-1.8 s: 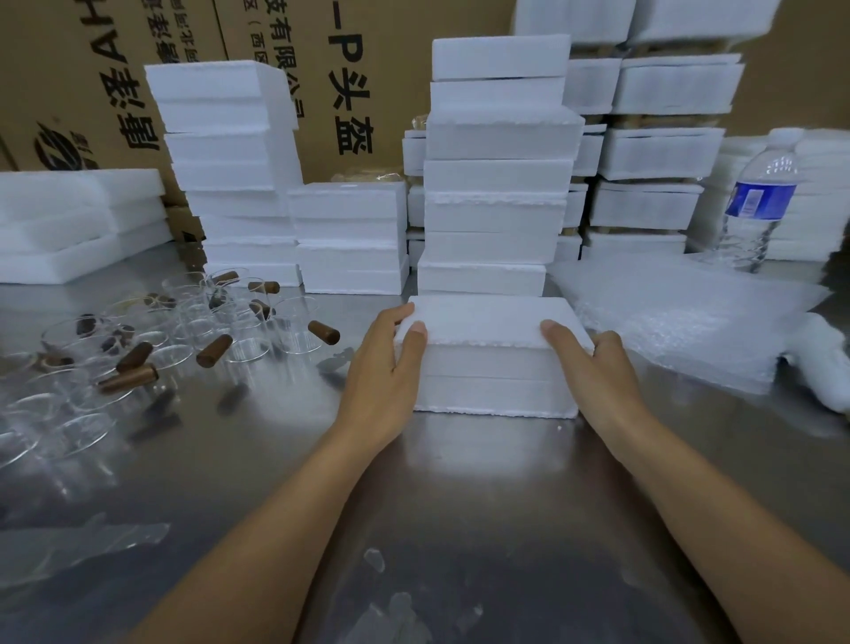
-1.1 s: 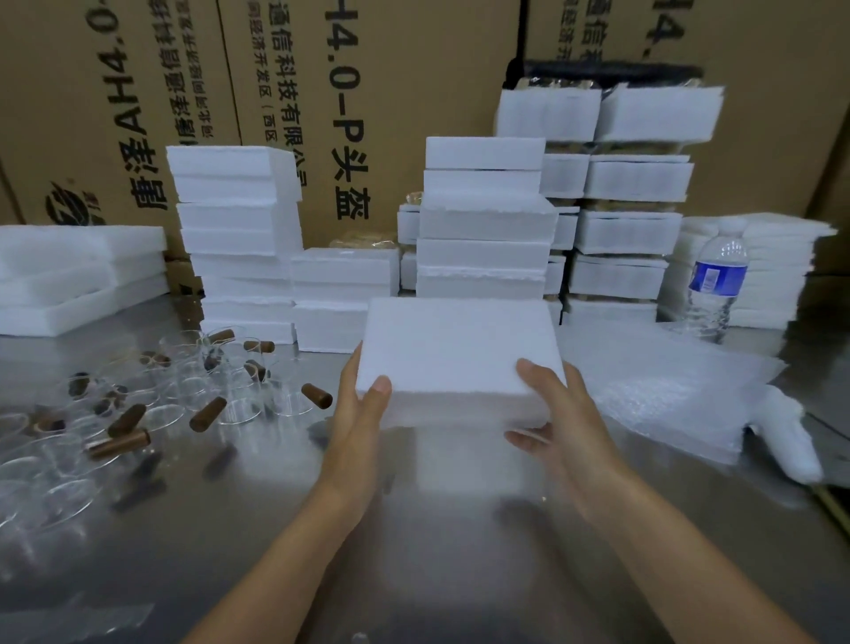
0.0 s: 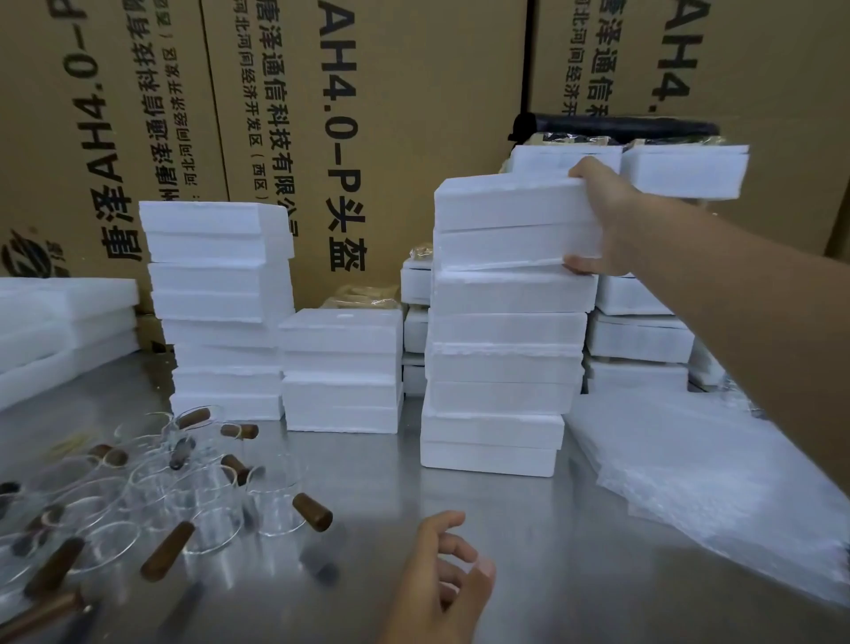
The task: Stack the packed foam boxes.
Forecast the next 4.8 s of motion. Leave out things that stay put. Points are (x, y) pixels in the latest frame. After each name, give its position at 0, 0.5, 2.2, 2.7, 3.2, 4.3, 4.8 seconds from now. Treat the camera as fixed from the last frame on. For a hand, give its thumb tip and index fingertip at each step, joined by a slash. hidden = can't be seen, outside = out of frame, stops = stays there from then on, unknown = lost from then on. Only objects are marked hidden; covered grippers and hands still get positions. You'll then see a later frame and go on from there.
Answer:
white foam box lid: (343, 331) (343, 331) hidden hidden hidden hidden (347, 354)
white foam box base: (343, 364) (343, 364) (343, 364) hidden hidden hidden (333, 434)
right hand: (563, 173)/(571, 204) (584, 167)/(614, 209) unknown

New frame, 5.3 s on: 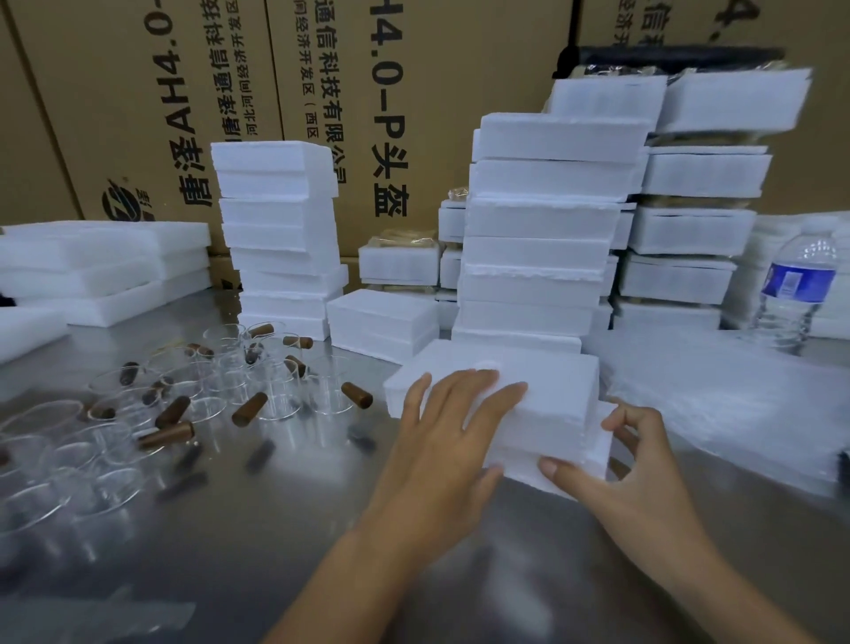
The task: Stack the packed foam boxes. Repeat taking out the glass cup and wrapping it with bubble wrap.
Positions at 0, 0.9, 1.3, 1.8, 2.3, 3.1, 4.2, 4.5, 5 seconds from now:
white foam box lid: (494, 388) (286, 359) (263, 372) (264, 372) (316, 362) (386, 413) stops
white foam box base: (538, 458) (549, 446) (564, 447) stops
glass cup with wooden handle: (333, 385) hidden hidden hidden (475, 330) (548, 342) (421, 372) (423, 372) (415, 369)
bubble wrap bag: (730, 398) (730, 398) (730, 398) (730, 398) (730, 398) (730, 398) (730, 398) (727, 393) (762, 392)
left hand: (495, 467)/(515, 383) (271, 363)/(269, 374) (223, 382)/(240, 381) (221, 380)/(227, 391) (289, 363)/(282, 375) (378, 392)/(341, 433) (424, 373)/(434, 361) (424, 373)/(434, 355) (416, 372)/(435, 352)
right hand: (537, 467)/(595, 427) (580, 446)/(611, 372) (363, 422)/(377, 371) (373, 398)/(373, 417) (528, 330)/(500, 345) (614, 371)/(586, 381) (694, 435)/(700, 408) (686, 423)/(684, 430) (722, 363)/(710, 366)

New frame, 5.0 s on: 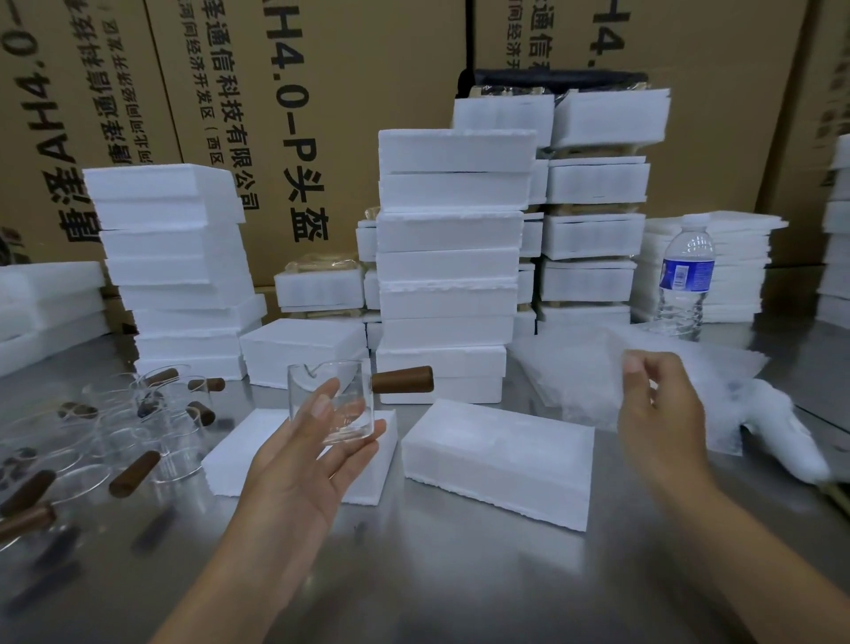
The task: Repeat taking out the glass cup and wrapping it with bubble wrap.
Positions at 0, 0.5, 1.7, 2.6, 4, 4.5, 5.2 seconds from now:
glass cup with wooden handle: (332, 400) (260, 375) (503, 376) (502, 377) (481, 386) (447, 406) (367, 416)
bubble wrap bag: (671, 378) (396, 437) (402, 486) (409, 450) (462, 387) (474, 428) (422, 387)
left hand: (320, 404)/(345, 378) (237, 377)/(286, 352) (476, 454)/(458, 413) (410, 416)/(417, 421) (541, 464)/(541, 433) (435, 417)/(416, 386) (332, 389)/(374, 368)
right hand: (630, 355)/(620, 360) (428, 479)/(417, 473) (547, 402)/(539, 379) (545, 397)/(530, 378) (504, 450)/(495, 450) unknown

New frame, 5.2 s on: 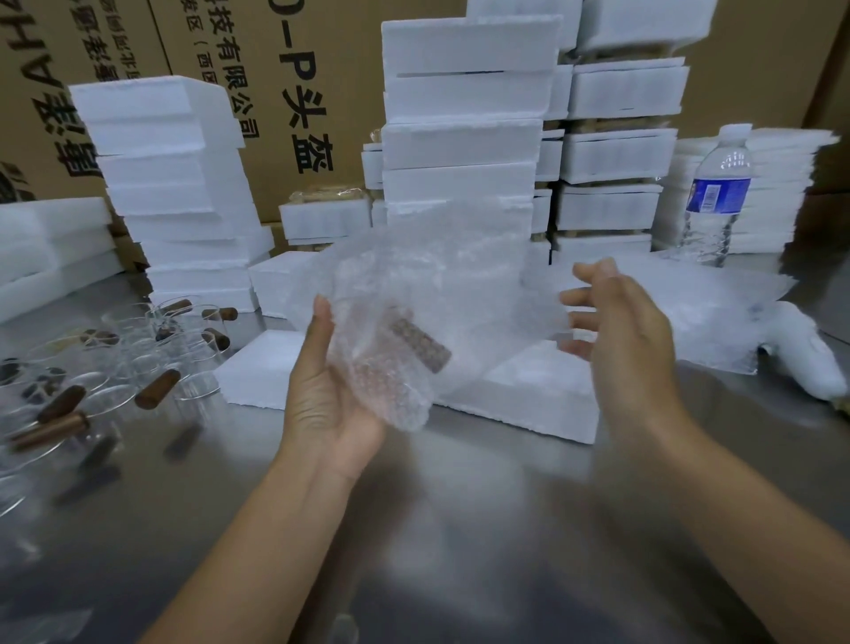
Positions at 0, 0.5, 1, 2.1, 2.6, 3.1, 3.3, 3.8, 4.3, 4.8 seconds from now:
glass cup with wooden handle: (376, 325) (392, 346) (459, 372) (462, 357) (466, 370) (476, 385) (476, 388) (466, 387) (504, 389) (487, 385)
bubble wrap bag: (432, 308) (434, 311) (503, 315) (478, 303) (488, 326) (480, 342) (476, 357) (466, 365) (506, 371) (487, 380)
left hand: (338, 291)/(382, 282) (362, 303)/(415, 291) (456, 350)/(464, 314) (456, 335)/(437, 301) (504, 398)/(487, 342) (513, 419)/(484, 351) (520, 417)/(496, 314) (515, 416)/(500, 331) (525, 435)/(489, 328) (507, 416)/(482, 335)
right hand: (599, 255)/(569, 268) (487, 325)/(487, 339) (572, 262)/(553, 279) (523, 308)/(508, 333) (532, 302)/(518, 337) (494, 342)/(484, 351) (503, 358)/(486, 380) (471, 359)/(467, 335) (484, 358)/(519, 301) (483, 343)/(487, 393)

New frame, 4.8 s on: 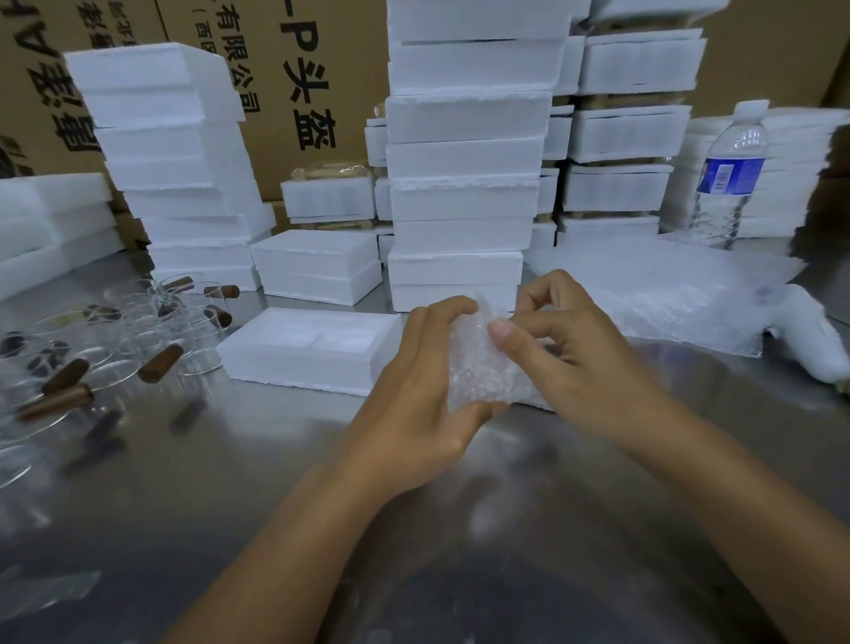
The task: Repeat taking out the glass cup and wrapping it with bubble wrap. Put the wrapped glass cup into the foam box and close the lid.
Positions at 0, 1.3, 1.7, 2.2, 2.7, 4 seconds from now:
white foam box lid: (311, 348) (311, 348) (311, 348) (311, 348) (311, 348) (285, 223)
white foam box base: (531, 392) (531, 392) (527, 365) (522, 390) stops
glass cup with wooden handle: (489, 361) (478, 329) (509, 309) (490, 339) (475, 346) (440, 353)
bubble wrap bag: (489, 356) (489, 326) (519, 309) (498, 339) (480, 346) (445, 350)
left hand: (509, 392)/(485, 311) (465, 319)/(409, 292) (496, 379)/(466, 307) (457, 350)/(466, 350) (444, 359)/(434, 329) (226, 233)/(226, 225)
right hand: (486, 318)/(489, 369) (540, 289)/(540, 289) (571, 274)/(585, 280) (541, 306)/(549, 316) (516, 350)/(532, 315) (568, 308)/(568, 315)

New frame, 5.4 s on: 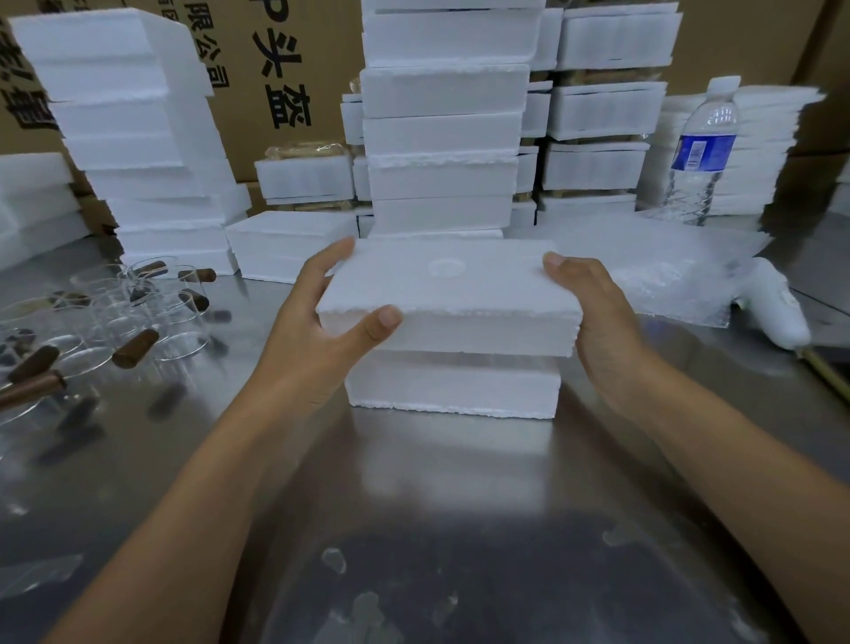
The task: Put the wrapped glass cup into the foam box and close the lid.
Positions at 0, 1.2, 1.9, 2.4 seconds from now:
white foam box lid: (452, 295) (452, 313) (448, 291) (441, 266)
white foam box base: (453, 380) (463, 383) (439, 355) (437, 321)
left hand: (395, 308)/(359, 232) (419, 365)/(375, 266) (415, 354)/(380, 296) (399, 337)/(386, 304)
right hand: (550, 260)/(539, 274) (540, 263)/(579, 239) (451, 358)/(467, 291) (453, 315)/(463, 265)

